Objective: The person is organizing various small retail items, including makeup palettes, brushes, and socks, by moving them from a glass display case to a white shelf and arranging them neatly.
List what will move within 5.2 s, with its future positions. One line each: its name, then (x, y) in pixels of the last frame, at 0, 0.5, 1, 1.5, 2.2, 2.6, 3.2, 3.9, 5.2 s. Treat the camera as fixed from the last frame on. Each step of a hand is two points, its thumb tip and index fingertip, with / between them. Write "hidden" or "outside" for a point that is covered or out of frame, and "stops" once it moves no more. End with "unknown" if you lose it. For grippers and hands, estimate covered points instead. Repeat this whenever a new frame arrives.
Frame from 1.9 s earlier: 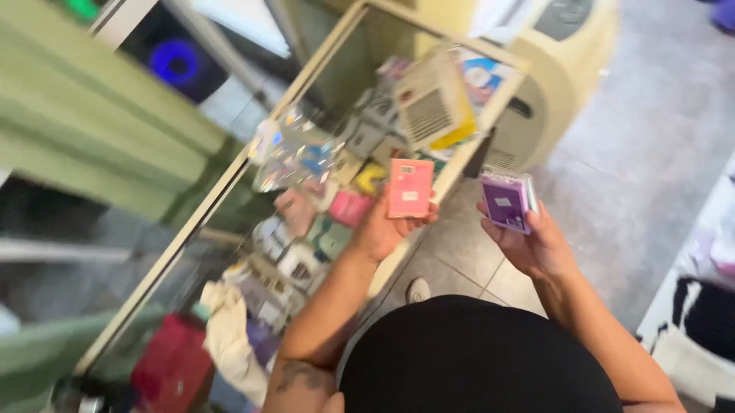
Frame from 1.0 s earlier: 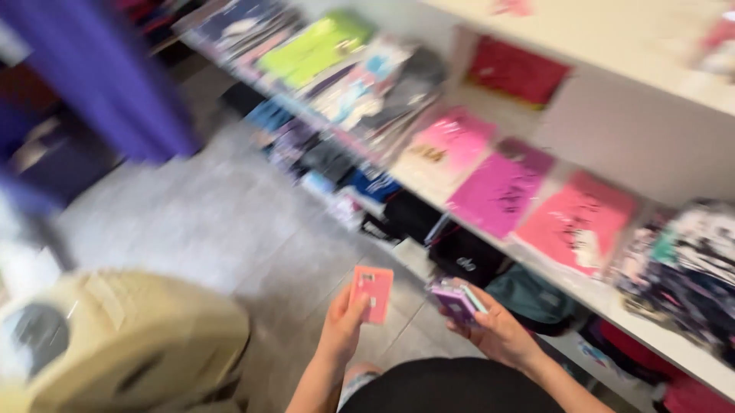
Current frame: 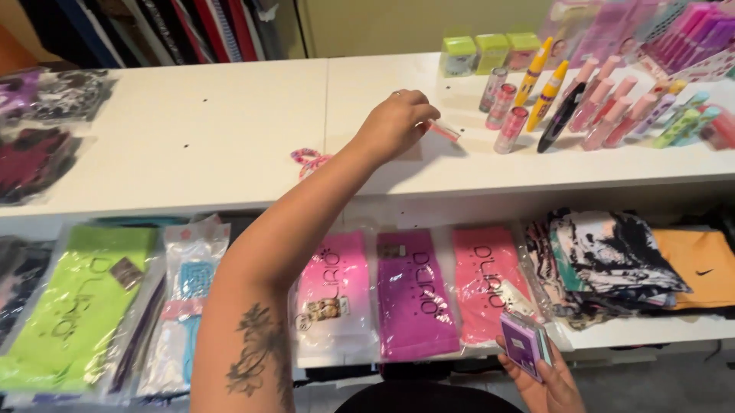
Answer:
pink eyeshadow palette: (442, 131) (435, 111) (433, 106) (443, 109) stops
purple eyeshadow palette: (520, 345) (541, 310) (531, 303) (541, 305) (531, 285) (471, 260) (449, 143) (448, 135) (445, 132)
mint green eyeshadow palette: (543, 344) (566, 310) (554, 301) (564, 305) (521, 274) (497, 257) (508, 273) (523, 272) (533, 273)
left hand: (423, 122)/(435, 120) (411, 109)/(431, 103) (460, 117)/(421, 93) (418, 122)/(433, 77) (485, 198)/(491, 146) (479, 262)/(477, 254) (417, 154)/(430, 143) (445, 123)/(450, 108) (486, 240)/(499, 189)
right hand: (539, 361)/(531, 324) (563, 324)/(551, 293) (552, 312)/(543, 283) (560, 316)/(553, 284) (556, 298)/(523, 259) (503, 274)/(470, 249) (525, 283)/(487, 258) (535, 282)/(503, 257) (557, 276)/(512, 261)

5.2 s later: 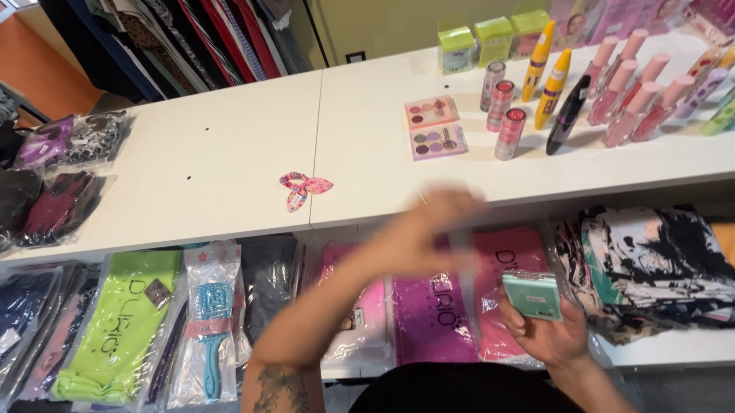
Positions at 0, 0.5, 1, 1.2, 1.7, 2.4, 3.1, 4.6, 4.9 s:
mint green eyeshadow palette: (533, 296) (459, 182) (459, 175) (444, 177) (434, 167) (434, 165) (432, 166) (438, 162) (438, 162)
left hand: (470, 265)/(485, 206) (451, 185)/(457, 173) (466, 190)/(447, 169) (425, 127)/(427, 109) (426, 130)/(433, 106) (427, 132)/(444, 123) (400, 123)/(419, 107) (396, 127)/(417, 109) (399, 128)/(419, 116)
right hand: (561, 300)/(512, 280) (535, 299)/(477, 266) (526, 290)/(512, 257) (467, 249)/(461, 226) (410, 215)/(424, 168) (410, 212)/(424, 166) (413, 212)/(424, 172) stops

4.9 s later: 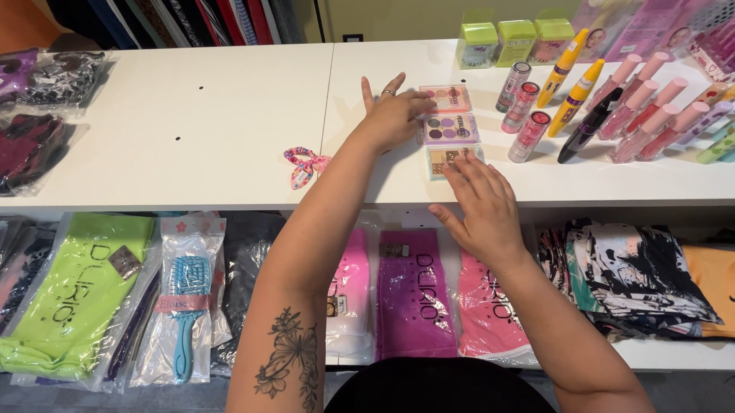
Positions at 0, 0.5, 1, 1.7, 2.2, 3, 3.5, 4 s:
left hand: (416, 117)/(437, 108) (420, 116)/(438, 109) (449, 86)/(445, 59) (485, 120)/(457, 89) (488, 82)/(467, 51) unknown
right hand: (431, 207)/(445, 168) (432, 208)/(445, 168) (469, 307)/(470, 270) (544, 304)/(544, 272) (560, 305)/(559, 272) (430, 344)/(426, 360) (452, 402)/outside outside

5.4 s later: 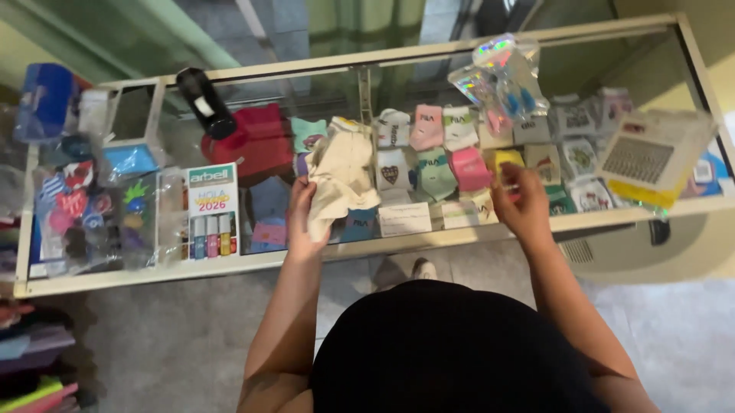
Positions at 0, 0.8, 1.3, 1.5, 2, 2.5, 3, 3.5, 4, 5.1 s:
cream cleaning cloth: (342, 174) (317, 187) (463, 141) (473, 156) (442, 168) (295, 194) (270, 248) (341, 217) (368, 230) (414, 157)
holographic pouch with blue items: (513, 83) (490, 94) (503, 143) (510, 136) (473, 210) (383, 159) (352, 137) stops
holographic pouch with pink items: (482, 95) (482, 95) (482, 95) (482, 95) (482, 95) (482, 95) (482, 95) (482, 95) (467, 128) hidden
left hand: (315, 184)/(314, 180) (309, 189)/(304, 173) (482, 179)/(470, 139) (492, 199)/(504, 165) (461, 193)/(480, 163) (278, 192)/(254, 185) (242, 245)/(230, 235) (320, 207)/(302, 195) (351, 220)/(338, 202) (441, 181)/(434, 150)
right hand: (494, 180)/(503, 166) (487, 128)/(515, 111) (503, 170)/(483, 135) (504, 162)/(476, 137) (499, 163)/(476, 134) (387, 157)/(384, 131) (437, 121)/(444, 103) (468, 127)/(481, 119) (467, 131)/(467, 127) (446, 167)/(411, 149)

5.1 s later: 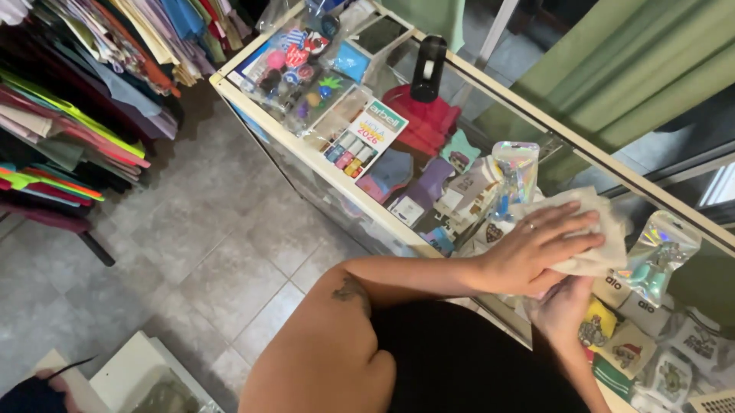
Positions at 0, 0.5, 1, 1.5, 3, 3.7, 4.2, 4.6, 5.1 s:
cream cleaning cloth: (580, 232) (505, 287) (425, 250) (477, 246) (499, 262) (386, 173) (386, 173) (386, 173) hidden
holographic pouch with blue items: (513, 178) (513, 178) (513, 178) (513, 178) (513, 178) (513, 178) (506, 185) (520, 199) (613, 396)
holographic pouch with pink items: hidden (625, 220) (546, 206) (546, 206) (546, 206) (546, 206) (546, 206) (585, 215) outside
holographic pouch with teal items: (657, 256) (657, 256) (657, 256) (656, 262) (659, 301) (595, 274) (564, 235) (570, 252) outside
left hand: (576, 270)/(602, 242) (495, 285)/(506, 255) (421, 233)/(423, 214) (489, 258)/(495, 228) (517, 293)/(530, 291) (473, 191)/(474, 173) (496, 200)/(481, 185) (514, 208)/(507, 183) (606, 391)/(618, 372)
right hand: (594, 264)/(571, 226) (621, 205)/(619, 210) (596, 209)/(624, 202) (615, 263)/(644, 260) (717, 322)/(644, 288) (596, 275)/(603, 275) (557, 231)/(568, 224) (568, 258)/(578, 249) outside

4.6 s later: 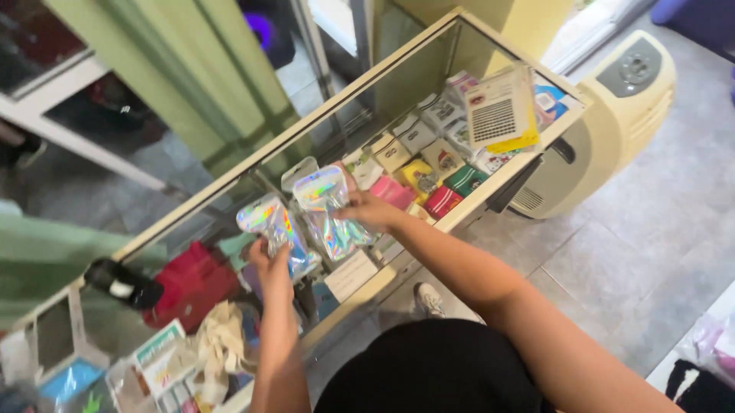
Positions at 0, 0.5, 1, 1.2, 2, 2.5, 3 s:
holographic pouch with blue items: (277, 235) (443, 228) (616, 290) (705, 342) outside outside outside
holographic pouch with pink items: (303, 189) (566, 180) outside outside outside outside outside
holographic pouch with teal items: (331, 212) (591, 232) outside outside outside outside outside
left hand: (286, 241)/(263, 237) (440, 230)/(431, 209) (606, 271)/(610, 263) (694, 325)/(698, 316) outside outside outside
right hand: (337, 214)/(333, 200) (580, 242)/(585, 225) outside outside outside outside outside

